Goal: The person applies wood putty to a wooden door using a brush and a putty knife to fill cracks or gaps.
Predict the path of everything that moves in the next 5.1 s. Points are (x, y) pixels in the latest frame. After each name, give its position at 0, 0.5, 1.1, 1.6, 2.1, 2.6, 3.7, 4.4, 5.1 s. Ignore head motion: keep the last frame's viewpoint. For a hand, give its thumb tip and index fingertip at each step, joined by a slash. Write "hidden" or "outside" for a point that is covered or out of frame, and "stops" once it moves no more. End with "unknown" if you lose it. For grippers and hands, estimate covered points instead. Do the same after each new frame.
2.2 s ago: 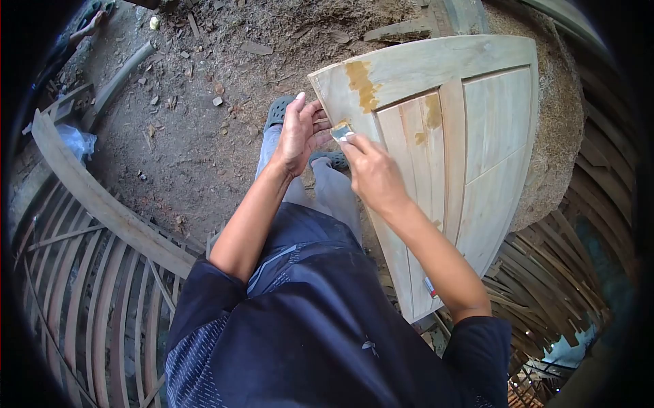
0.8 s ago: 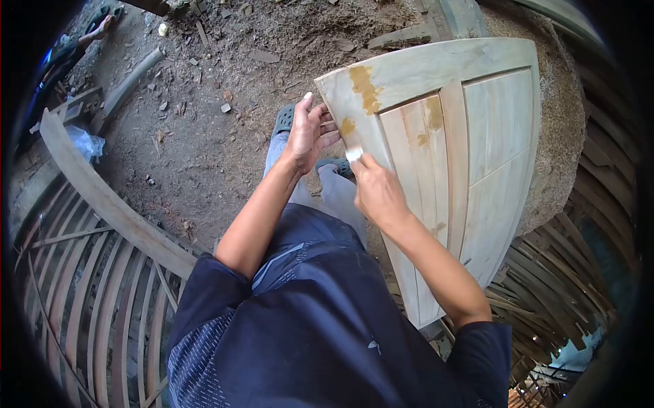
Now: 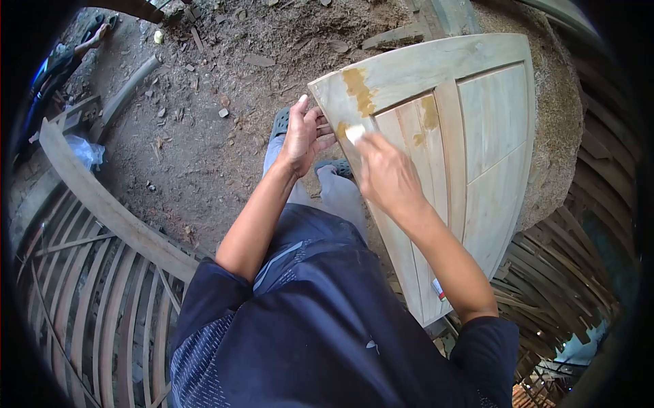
putty knife with wooden handle: (358, 137) (348, 152) (348, 139) (374, 171) (374, 196) (420, 290) (406, 324) (439, 319) (450, 300)
round metal can lid: hidden hidden hidden (449, 293) (449, 293) (449, 293) (449, 293) (458, 301) (427, 280)
left hand: (302, 94)/(336, 106) (304, 95)/(336, 108) (305, 95)/(338, 106) (309, 94)/(338, 109) (317, 91)/(339, 110) (325, 99)/(321, 104) (435, 307)/(456, 302) (451, 312)/(468, 295) (429, 292)/(430, 268)
right hand: (368, 163)/(361, 147) (359, 176)/(354, 171) (354, 164)/(348, 153) (381, 193)/(375, 181) (378, 214)/(371, 203) (423, 292)/(426, 281) (408, 329)/(410, 318) (440, 323)/(441, 316) (451, 303)/(451, 302)

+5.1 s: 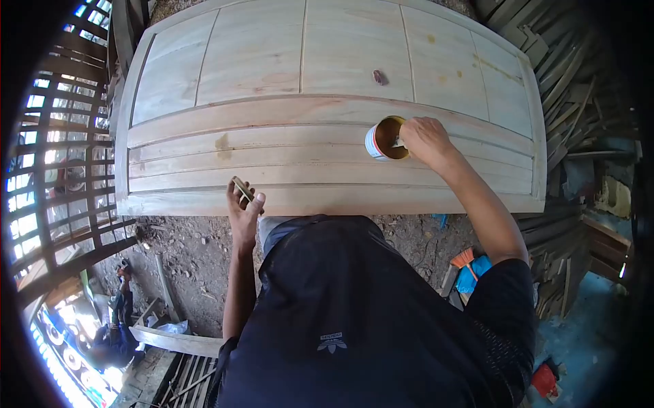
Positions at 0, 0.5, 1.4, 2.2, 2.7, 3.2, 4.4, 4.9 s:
putty knife with wooden handle: (403, 141) (432, 149) (419, 147) (416, 154) (448, 161) (435, 154) (192, 80) (184, 98)
round metal can lid: (243, 190) (256, 178) (260, 189) (325, 159) (402, 139) (404, 140) hidden hidden
left hand: (262, 195)/(235, 179) (277, 186)/(247, 166) (281, 199)/(249, 176) (350, 179)/(316, 136) (405, 169)/(410, 120) (407, 164)/(410, 116) (135, 231)/(151, 223) (136, 224)/(154, 207)
right hand: (414, 139)/(415, 138) (432, 158)/(428, 155) (428, 143)/(425, 147) (425, 165)/(421, 153) (454, 164)/(445, 151) (445, 152)/(434, 138) (199, 81)/(193, 81) (185, 99)/(186, 96)

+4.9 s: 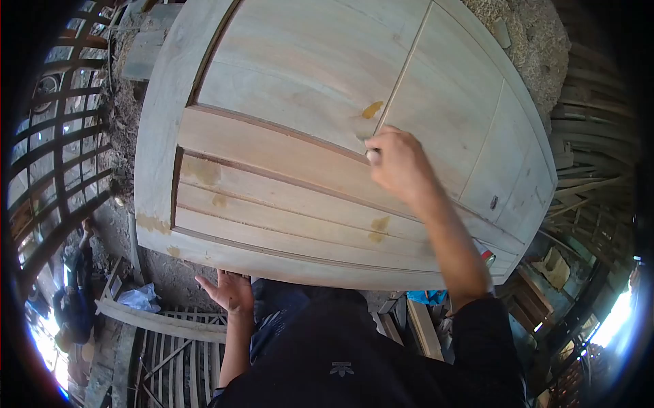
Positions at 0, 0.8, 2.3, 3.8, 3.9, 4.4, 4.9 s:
putty knife with wooden handle: (370, 146) (381, 143) (378, 116) (374, 139) (389, 144) (395, 104) (376, 138)
left hand: (195, 278)/(220, 250) (199, 271)/(226, 247) (199, 265)/(225, 245) (205, 261)/(227, 244) (203, 263)/(226, 245) (206, 261)/(225, 244) (214, 259)/(228, 242)
right hand: (377, 157)/(373, 143) (391, 141)/(389, 136) (387, 134)/(380, 121) (378, 141)/(381, 135) (393, 156)/(391, 146) (401, 110)/(398, 100) (379, 137)/(380, 130)

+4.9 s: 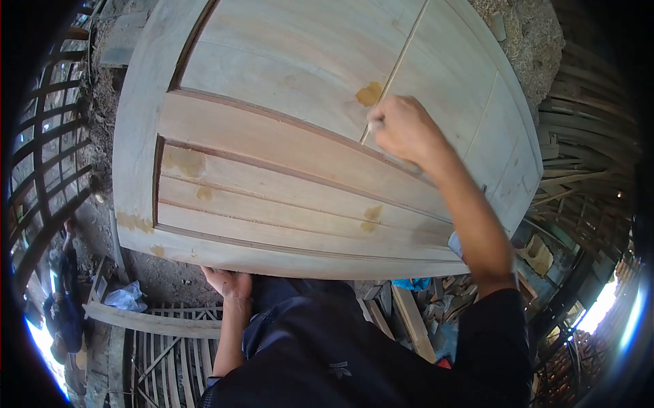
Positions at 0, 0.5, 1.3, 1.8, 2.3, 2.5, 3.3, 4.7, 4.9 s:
putty knife with wooden handle: (373, 124) (385, 94) (392, 98) (382, 108) (386, 106) (363, 148) (221, 42) (206, 43) (215, 54)
left hand: (201, 256)/(214, 237) (200, 256)/(212, 237) (196, 263)/(217, 242) (201, 257)/(215, 237) (202, 258)/(213, 239) (200, 257)/(210, 238) (168, 265)/(179, 240) (172, 262)/(185, 233) (171, 261)/(184, 232)
right hand: (377, 124)/(378, 116) (392, 101)/(390, 99) (407, 115)/(398, 104) (385, 119)/(381, 111) (387, 112)/(387, 109) (369, 156)/(366, 146) (252, 42)/(222, 41) (211, 46)/(209, 42) (216, 55)/(217, 53)

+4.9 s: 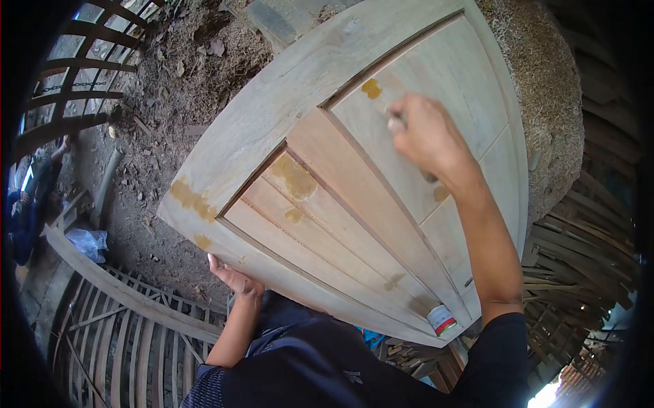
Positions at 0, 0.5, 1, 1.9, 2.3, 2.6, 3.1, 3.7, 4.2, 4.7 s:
putty knife with wooden handle: (395, 119) (389, 108) (393, 128) (401, 131) (397, 132) (397, 112) (399, 118) (420, 165) (413, 128) (403, 138)
right hand: (400, 124)/(393, 117) (404, 128)/(394, 115) (404, 138)/(400, 127) (409, 138)/(404, 127) (414, 142)/(409, 137) (419, 127)/(413, 126) (423, 134)/(412, 132) (437, 176)/(430, 167) (437, 152)/(431, 147) (418, 160)/(408, 148)

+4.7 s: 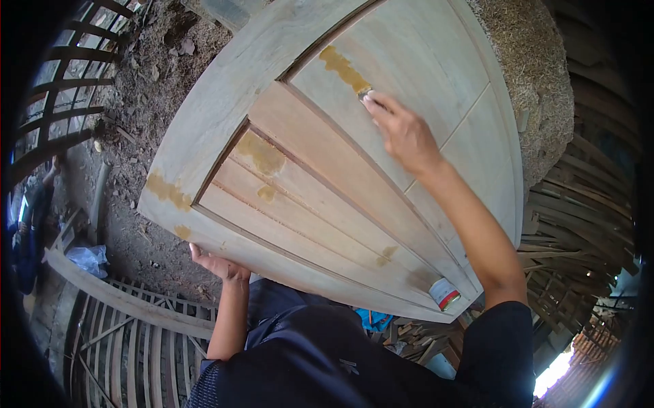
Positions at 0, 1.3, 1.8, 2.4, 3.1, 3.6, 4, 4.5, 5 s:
putty knife with wooden handle: (369, 99) (377, 108) (393, 169) (431, 318) (405, 293) (379, 106) (346, 107) (364, 111) (384, 106)
left hand: (190, 245)/(207, 218) (191, 244)/(208, 218) (190, 242)/(206, 212) (200, 249)/(205, 226) (152, 251)/(146, 231) (124, 185)/(164, 196) (123, 180)/(166, 191) (123, 177)/(166, 196) (123, 176)/(165, 196)
right hand: (388, 120)/(375, 109) (382, 124)/(379, 122) (391, 177)/(388, 155) (440, 318)/(441, 300) (414, 292)/(410, 269) (366, 120)/(367, 111) (348, 124)/(347, 122) (352, 130)/(355, 118) (374, 123)/(376, 105)

